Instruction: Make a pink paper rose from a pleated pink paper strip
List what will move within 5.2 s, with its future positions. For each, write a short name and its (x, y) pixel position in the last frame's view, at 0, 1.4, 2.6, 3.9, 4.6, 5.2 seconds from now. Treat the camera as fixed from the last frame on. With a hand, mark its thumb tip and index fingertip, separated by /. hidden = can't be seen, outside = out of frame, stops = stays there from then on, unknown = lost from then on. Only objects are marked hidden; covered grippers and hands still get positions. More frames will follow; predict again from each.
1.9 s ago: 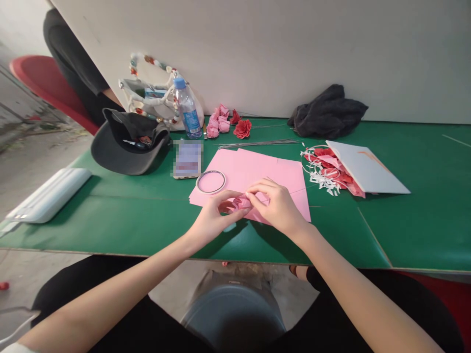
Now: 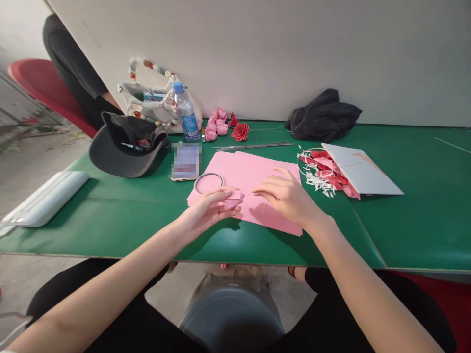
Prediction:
left hand: (232, 191)/(238, 192) (220, 189)/(223, 186) (229, 197)/(231, 189) (242, 205)/(241, 194) (240, 204)/(238, 196) (242, 207)/(240, 201)
right hand: (259, 192)/(252, 197) (247, 204)/(240, 201) (239, 208)/(235, 203) (238, 206)/(239, 199) (238, 205)/(237, 201) (239, 207)/(238, 208)

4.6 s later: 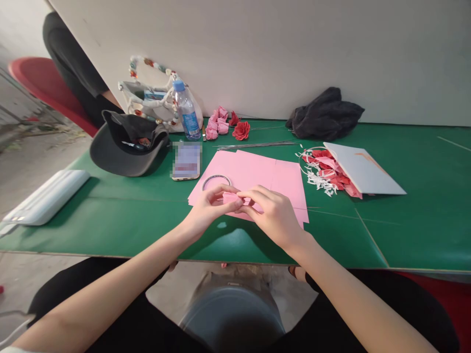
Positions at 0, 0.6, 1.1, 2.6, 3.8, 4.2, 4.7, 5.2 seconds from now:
pink paper rose on wire stem: (233, 200) (233, 202) (232, 200) (235, 199) (233, 202) (233, 203) (230, 196) (243, 205)
left hand: (242, 203)/(240, 196) (244, 206)/(242, 201) (241, 198)/(242, 196) (244, 203)/(241, 191) (245, 204)/(242, 205) (248, 205)/(246, 206) (237, 194)/(241, 194) (242, 216)/(248, 190)
right hand: (240, 204)/(239, 200) (241, 207)/(240, 207) (236, 209)/(236, 192) (245, 202)/(239, 198) (239, 210)/(236, 205) (245, 206)/(239, 205) (254, 198)/(248, 196) (266, 185)/(257, 181)

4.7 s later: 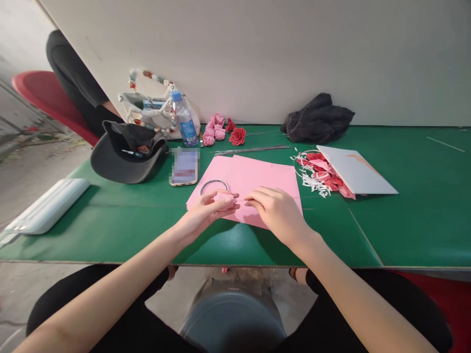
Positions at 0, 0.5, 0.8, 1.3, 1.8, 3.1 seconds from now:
pink paper rose on wire stem: (224, 200) (235, 208) (233, 200) (233, 199) (238, 190) (239, 194)
left hand: (231, 198)/(235, 198) (234, 218)/(240, 195) (236, 211)/(235, 186) (238, 208)/(236, 187) (235, 190)/(240, 182) (247, 200)/(244, 183)
right hand: (247, 202)/(242, 200) (256, 190)/(248, 185) (234, 214)/(236, 190) (237, 207)/(237, 191) (244, 189)/(240, 182) (243, 196)/(242, 185)

